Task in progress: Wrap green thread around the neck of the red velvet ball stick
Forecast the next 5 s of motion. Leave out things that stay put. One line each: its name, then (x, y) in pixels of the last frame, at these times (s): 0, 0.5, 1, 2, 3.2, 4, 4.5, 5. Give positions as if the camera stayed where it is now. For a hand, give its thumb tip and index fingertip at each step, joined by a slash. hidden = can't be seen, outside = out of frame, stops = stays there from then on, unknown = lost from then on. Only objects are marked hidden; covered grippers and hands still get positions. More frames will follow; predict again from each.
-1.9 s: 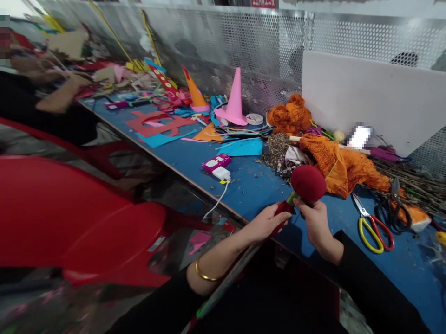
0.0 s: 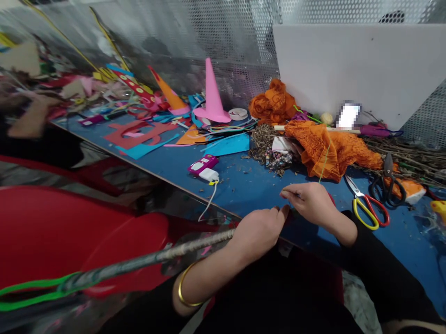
long stick with red velvet ball: (286, 213) (287, 215) (276, 223) (257, 193) (272, 202) (282, 210) (284, 206) (275, 201)
thin green thread: (323, 171) (324, 171) (331, 159) (267, 183) (273, 194) (303, 172) (306, 170) (296, 169)
left hand: (275, 220)/(282, 215) (277, 223)/(287, 214) (278, 230)/(284, 219) (268, 197)/(266, 193) (279, 206)/(280, 202) (276, 213)/(279, 211) (271, 214)/(281, 207) (268, 210)/(276, 203)
right hand: (284, 194)/(281, 202) (287, 195)/(288, 205) (301, 181)/(304, 187) (275, 204)/(272, 214) (270, 202)/(271, 218) (282, 195)/(281, 206) (282, 196)/(287, 209) (281, 203)/(273, 205)

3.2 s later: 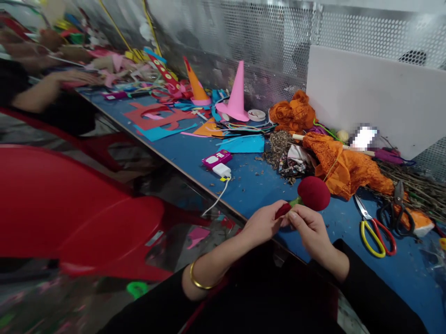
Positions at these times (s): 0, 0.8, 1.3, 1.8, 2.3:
long stick with red velvet ball: (283, 211) (291, 221) (294, 217) (285, 210) (288, 181)
thin green thread: (293, 205) (322, 188) (323, 185) (315, 183) (304, 183)
left hand: (290, 216)/(290, 212) (286, 224)/(287, 221) (282, 224)/(291, 218) (278, 218)/(286, 212) (278, 187)/(291, 179)
right hand: (289, 212)/(287, 229) (299, 206)/(296, 218) (297, 207)/(300, 222) (295, 215)/(287, 215) (315, 207)/(313, 214)

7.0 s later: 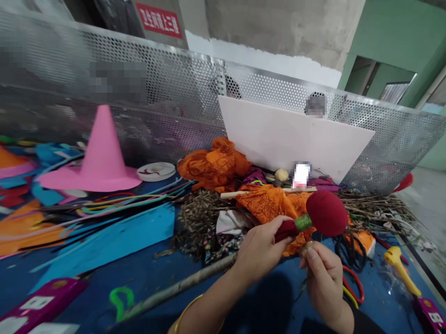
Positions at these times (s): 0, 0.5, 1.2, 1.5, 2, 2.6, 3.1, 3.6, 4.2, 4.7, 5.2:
long stick with red velvet ball: (286, 229) (292, 230) (299, 246) (308, 246) (300, 239) (287, 243) (275, 227) (287, 230) (288, 230) (291, 234) (296, 244)
thin green thread: (305, 232) (306, 231) (314, 243) (316, 243) (320, 257) (306, 231) (293, 222) (305, 228) (305, 231) (306, 228) (308, 235)
left hand: (290, 239)/(293, 226) (289, 237)/(292, 233) (292, 248)/(297, 240) (301, 250)/(307, 240) (292, 242)/(297, 237) (290, 252)/(299, 241) (281, 236)/(286, 221) (295, 241)/(298, 228) (294, 237)/(295, 226) (291, 241)/(294, 234) (295, 251)/(295, 249)
right hand: (310, 250)/(301, 272) (308, 243)/(302, 265) (312, 226)/(300, 231) (313, 222)/(303, 225) (315, 223)/(307, 232) (336, 205)/(336, 216) (293, 236)/(286, 247) (319, 240)/(313, 261) (313, 241)/(310, 264) (313, 230)/(310, 249) (315, 218)/(312, 234)

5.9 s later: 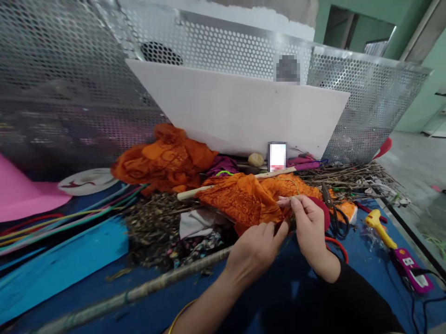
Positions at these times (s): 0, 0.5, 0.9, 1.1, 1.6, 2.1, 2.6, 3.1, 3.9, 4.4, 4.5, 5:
long stick with red velvet ball: (286, 227) (283, 227) (282, 226) (280, 224) (271, 235) (241, 224) (248, 219) (263, 218) (270, 224) (269, 225) (269, 226) (274, 227)
thin green thread: (292, 223) (295, 222) (293, 222) (289, 220) (301, 203) (266, 213) (263, 215) (276, 215) (274, 224) (278, 221) stops
left hand: (278, 234)/(285, 222) (280, 233)/(287, 224) (278, 232)/(285, 222) (274, 228)/(280, 218) (266, 238)/(279, 225) (251, 236)/(258, 213) (257, 230)/(264, 209) (267, 225)/(271, 210) (270, 232)/(278, 223) (269, 231)/(272, 220) (268, 233)/(272, 225) (262, 238)/(270, 231)
right hand: (292, 197)/(282, 205) (294, 196)/(285, 206) (292, 197)/(283, 207) (294, 202)/(292, 215) (326, 178)/(323, 187) (264, 231)/(258, 222) (272, 252)/(259, 258) (281, 224)/(281, 244) (280, 224)/(276, 241) (284, 224)/(283, 239) (282, 227)/(283, 242) (283, 214)/(286, 231)

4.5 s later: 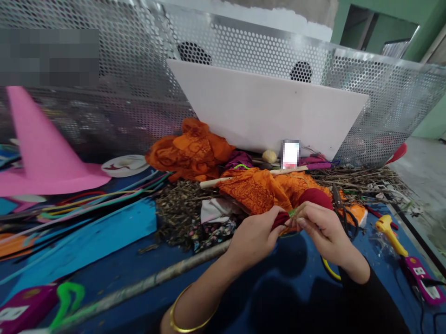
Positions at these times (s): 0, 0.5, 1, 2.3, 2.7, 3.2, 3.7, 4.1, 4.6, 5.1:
long stick with red velvet ball: (282, 219) (286, 221) (291, 221) (264, 214) (259, 206) (269, 211) (278, 214) (271, 205) (280, 213) (279, 212)
thin green thread: (293, 214) (295, 214) (299, 214) (287, 206) (279, 199) (284, 208) (292, 209) (287, 198) (294, 201) (292, 201)
left hand: (281, 226)/(284, 219) (275, 230)/(282, 225) (285, 228)/(292, 220) (274, 223)/(277, 210) (269, 213)/(273, 200) (279, 219)/(285, 205) (283, 219)/(287, 206) (272, 209)/(272, 198) (285, 216)/(278, 207) (295, 220)/(284, 191)
right hand: (298, 219)/(298, 234) (298, 208)/(300, 225) (299, 206)/(297, 218) (293, 205)/(292, 195) (284, 220)/(282, 230) (297, 229)/(284, 244) (296, 217)/(293, 234) (305, 206)/(300, 213) (290, 203)/(294, 208) (285, 205)/(289, 209)

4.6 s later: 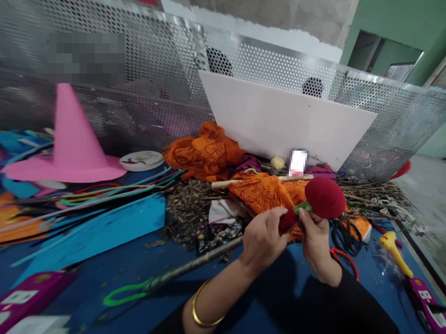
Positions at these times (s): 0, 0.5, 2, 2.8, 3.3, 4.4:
long stick with red velvet ball: (288, 219) (287, 218) (284, 217) (276, 209) (283, 217) (296, 232)
thin green thread: (302, 208) (300, 209) (298, 209) (291, 209) (293, 213) (306, 219)
left hand: (292, 223)/(285, 213) (303, 228)/(292, 197) (283, 224)/(286, 212) (275, 215)/(281, 201) (277, 223)/(279, 221) (293, 237)/(303, 227)
right hand: (299, 210)/(301, 216) (293, 212)/(296, 216) (292, 213)/(294, 213) (293, 226)/(283, 228) (298, 228)/(284, 235) (305, 206)/(300, 213)

